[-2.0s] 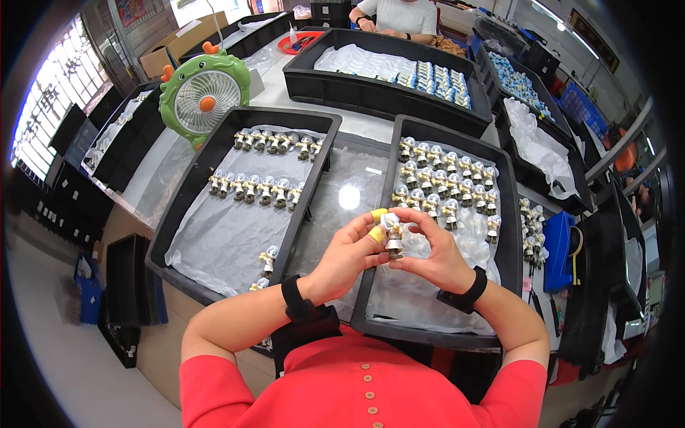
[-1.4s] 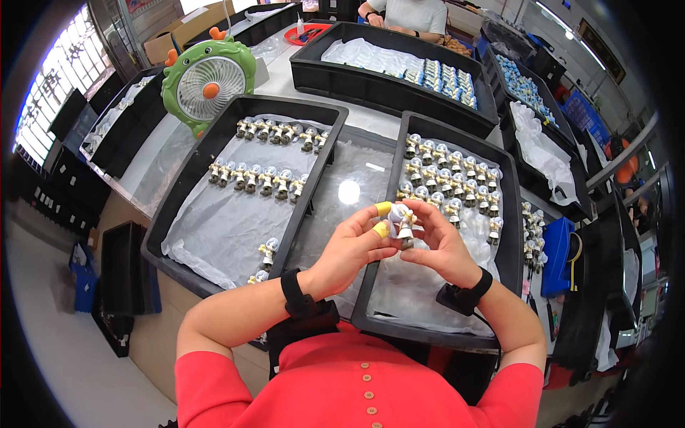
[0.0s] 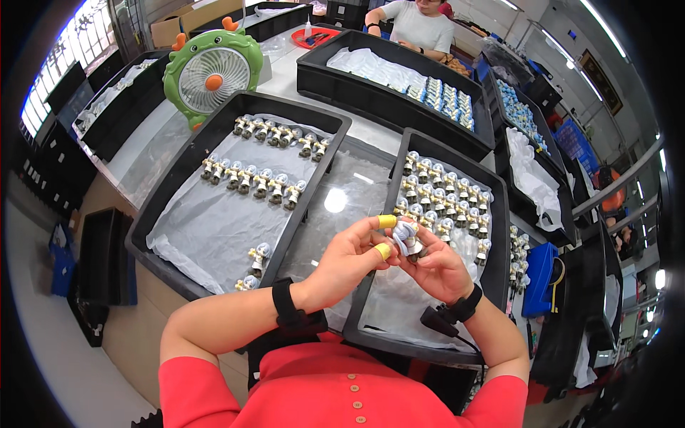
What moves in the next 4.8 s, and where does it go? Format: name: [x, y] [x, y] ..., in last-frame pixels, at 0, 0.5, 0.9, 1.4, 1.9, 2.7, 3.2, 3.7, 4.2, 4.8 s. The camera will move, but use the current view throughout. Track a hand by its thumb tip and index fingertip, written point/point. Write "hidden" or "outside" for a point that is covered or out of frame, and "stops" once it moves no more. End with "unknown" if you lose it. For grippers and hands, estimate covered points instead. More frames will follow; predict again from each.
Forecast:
white and gold figurine: [408, 239] [406, 240] [407, 239] [242, 231] [239, 247] [239, 255] [239, 255] [238, 256] [235, 263] [235, 263]
left hand: [391, 247]/[396, 222] [396, 254]/[398, 218] [406, 239]/[413, 217] [250, 232]/[242, 224] [247, 243]/[237, 232] [264, 250]/[264, 233] [268, 256]/[262, 239] [258, 242]/[249, 229] [251, 270]/[233, 261] [254, 285]/[239, 276]
right hand: [423, 262]/[403, 220] [431, 255]/[401, 233] [427, 258]/[384, 255] [427, 255]/[390, 244] [422, 259]/[391, 246] stops

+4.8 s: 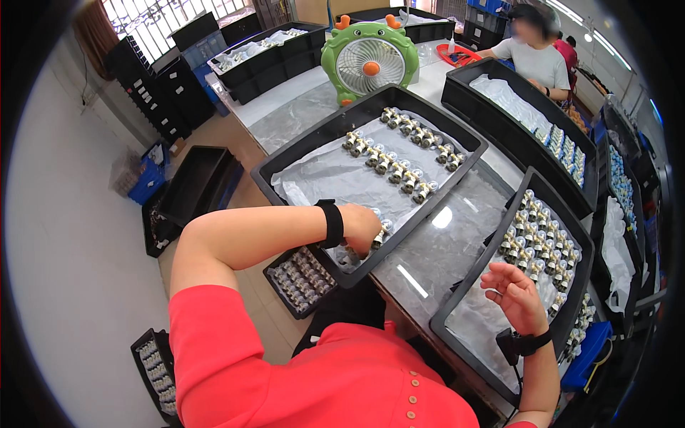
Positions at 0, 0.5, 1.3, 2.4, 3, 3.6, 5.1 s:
white and gold figurine: [351, 255] [350, 253] [436, 199] [492, 253] [343, 194] [352, 206] [360, 204]
left hand: [362, 254]/[351, 242] [357, 252]/[348, 241] [436, 204]/[426, 186] [492, 252]/[499, 236] [354, 201]/[348, 184] [355, 216]/[367, 192] [463, 246]/[473, 229]
right hand: [512, 287]/[494, 265] [511, 287]/[494, 266] [508, 286]/[491, 266] [492, 283]/[497, 257] [493, 285]/[492, 269] [492, 286]/[490, 272] [522, 275]/[532, 252]

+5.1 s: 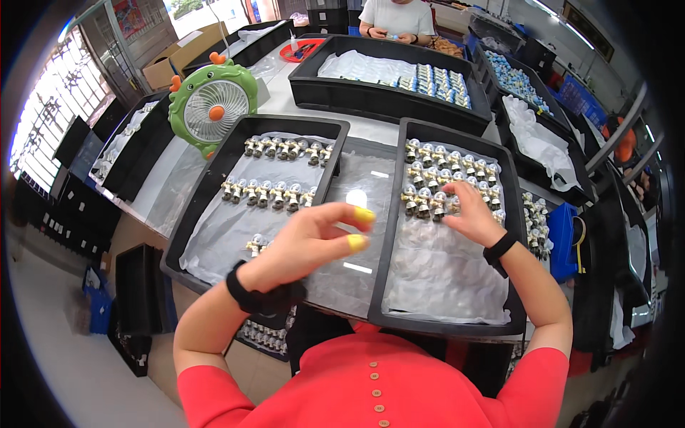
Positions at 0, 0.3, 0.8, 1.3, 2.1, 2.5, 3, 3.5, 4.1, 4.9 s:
white and gold figurine: [454, 204] [457, 207] [419, 215] [411, 226] [409, 226] [407, 228] [408, 228] [411, 228] [409, 233] [406, 238]
left hand: [353, 240]/[358, 217] [421, 258]/[425, 246] [410, 233]/[404, 194] [406, 238]/[404, 202] [392, 221]/[401, 207] [395, 223]/[400, 209] [394, 222]/[399, 209] [394, 222]/[404, 215] [398, 226]/[409, 219] [400, 219]/[419, 218]
right hand: [446, 220]/[444, 194] [459, 221]/[459, 192] [421, 245]/[421, 192] [411, 257]/[414, 203] [411, 257]/[413, 206] [412, 259]/[410, 209] [413, 259]/[412, 206] [414, 257]/[421, 198] [415, 261]/[427, 194] [415, 267]/[425, 194]

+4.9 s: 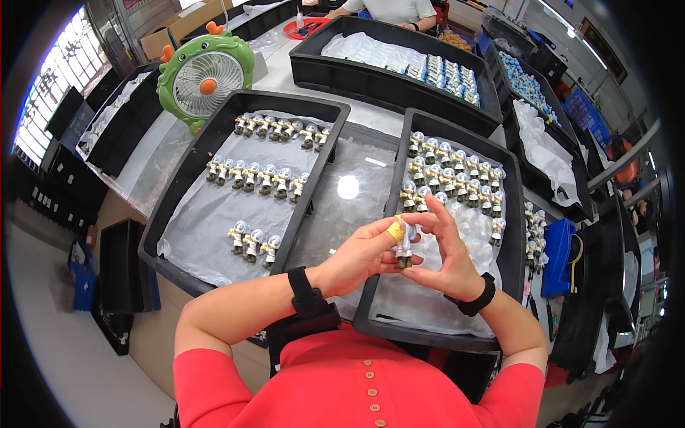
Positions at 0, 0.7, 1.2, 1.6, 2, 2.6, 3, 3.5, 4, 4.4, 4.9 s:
white and gold figurine: [404, 244] [399, 251] [401, 245] [401, 247] [401, 248] [404, 245] [395, 242] [398, 245] [388, 237] [396, 241] [398, 241]
thin black craft knife: [538, 307] [538, 307] [538, 307] [538, 307] [538, 307] [538, 307] [538, 307] [538, 307] [538, 307] [538, 307] [557, 305]
left hand: [398, 220]/[417, 219] [392, 211]/[425, 226] [414, 251]/[424, 227] [391, 212]/[424, 226] [390, 211]/[425, 227] [398, 219]/[427, 224] [387, 219]/[421, 224] [388, 219]/[420, 219] [383, 220]/[404, 218] [399, 247]/[410, 229] [401, 250]/[412, 223]
right hand: [409, 272]/[428, 195] [395, 280]/[421, 205] [396, 269]/[422, 209] [395, 285]/[429, 199] [396, 286]/[426, 200] [400, 278]/[428, 203] [403, 272]/[412, 243] [405, 273]/[410, 269] [450, 252]/[458, 242] [542, 293]/[543, 289] [557, 284]/[555, 274]

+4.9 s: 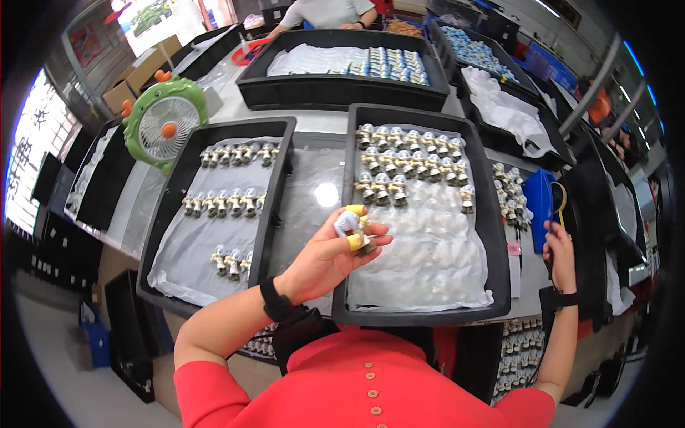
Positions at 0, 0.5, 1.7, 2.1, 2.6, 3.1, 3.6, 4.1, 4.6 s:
white and gold figurine: [354, 231] [336, 217] [339, 220] [338, 220] [339, 220] [338, 218] [347, 224] [349, 234] [346, 240]
thin black craft knife: [550, 255] [379, 241] [376, 233] [376, 233] [377, 234] [376, 242] [534, 215] [516, 238] [532, 275]
left hand: [358, 238]/[365, 210] [341, 226]/[344, 198] [350, 225]/[344, 205] [349, 226]/[343, 203] [349, 225]/[344, 203] [349, 224]/[344, 202] [361, 233]/[360, 205] [350, 234]/[369, 208] [336, 240]/[371, 214]
right hand: [546, 234]/[542, 225] [387, 255]/[367, 221] [389, 251]/[370, 213] [389, 251]/[370, 214] [390, 250]/[370, 214] [382, 256]/[363, 226] [542, 188]/[533, 168] [503, 251]/[500, 238] [532, 265]/[534, 254]

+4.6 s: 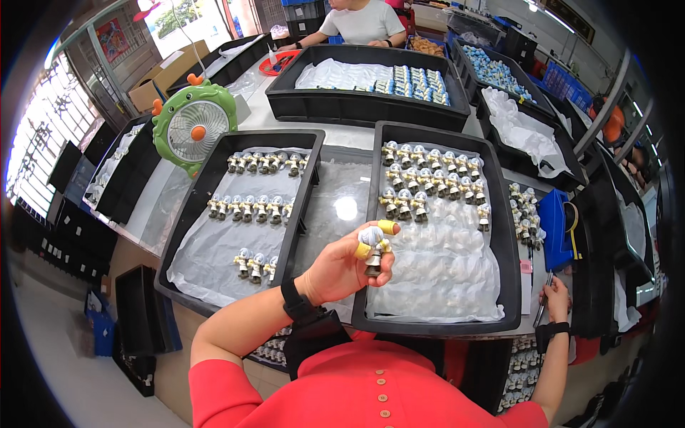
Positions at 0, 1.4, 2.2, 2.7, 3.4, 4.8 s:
white and gold figurine: [372, 249] [387, 231] [222, 248] [234, 258] [228, 262] [228, 256]
white and gold figurine: [420, 207] [420, 207] [420, 207] [420, 207] [420, 207] [390, 235]
thin black craft knife: [544, 296] [536, 279] stops
left hand: [363, 248]/[397, 226] [381, 231]/[387, 207] [232, 248]/[229, 236] [232, 260]/[236, 245] [222, 267]/[232, 245] [380, 233]/[382, 216]
right hand: [544, 286]/[546, 276] [397, 247]/[393, 209] [404, 246]/[395, 220] [405, 245]/[396, 230] [436, 196]/[433, 182] [395, 263]/[391, 210]

